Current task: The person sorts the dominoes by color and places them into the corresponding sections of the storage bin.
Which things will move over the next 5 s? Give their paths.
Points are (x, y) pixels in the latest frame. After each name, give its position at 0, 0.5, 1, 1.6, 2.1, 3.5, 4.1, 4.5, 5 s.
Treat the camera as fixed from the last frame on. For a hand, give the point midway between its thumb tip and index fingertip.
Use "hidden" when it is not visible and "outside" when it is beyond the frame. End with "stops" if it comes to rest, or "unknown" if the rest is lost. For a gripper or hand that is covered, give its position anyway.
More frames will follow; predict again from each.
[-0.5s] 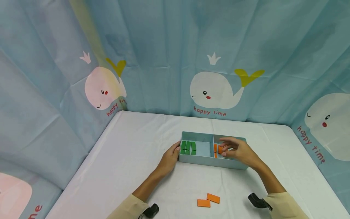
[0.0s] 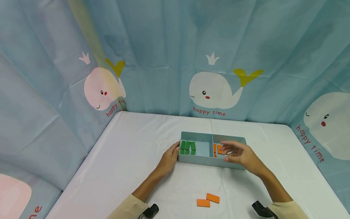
orange domino: (213, 198) (213, 198) (213, 198) (213, 198) (213, 197) (218, 177) (226, 162) (229, 155) (229, 150)
right hand: (221, 152) (218, 163) (213, 176) (208, 193) (208, 198) (215, 175) (223, 160) (226, 152) (226, 149)

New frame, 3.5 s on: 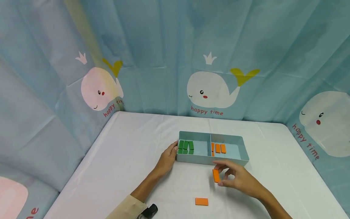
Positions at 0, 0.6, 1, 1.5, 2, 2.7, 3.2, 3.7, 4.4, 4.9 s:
orange domino: (216, 176) (224, 161) (226, 153) (226, 149) (223, 148) (221, 151) (219, 154) stops
right hand: (213, 174) (221, 159) (224, 151) (224, 147) (221, 147) (218, 150) (217, 152) (217, 148) (218, 149) (217, 158)

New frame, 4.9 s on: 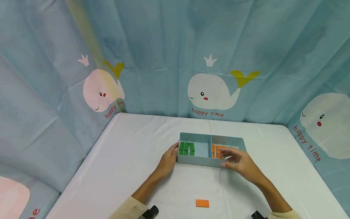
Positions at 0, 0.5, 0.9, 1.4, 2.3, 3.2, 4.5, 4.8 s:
orange domino: (202, 203) (202, 203) (202, 203) (202, 203) (201, 199) (200, 199) (204, 192) (210, 185)
right hand: (218, 159) (213, 172) (210, 182) (202, 192) (200, 187) (197, 191) (200, 190) (206, 183)

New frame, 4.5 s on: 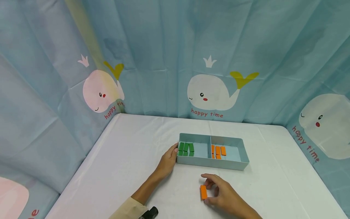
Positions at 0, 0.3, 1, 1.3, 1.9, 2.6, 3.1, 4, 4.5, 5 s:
orange domino: (203, 192) (210, 185) (222, 168) (227, 162) (231, 154) (228, 151) (226, 154) (225, 157) stops
right hand: (199, 190) (206, 183) (220, 166) (225, 161) (229, 153) (227, 149) (224, 154) (223, 156) (223, 151) (243, 137)

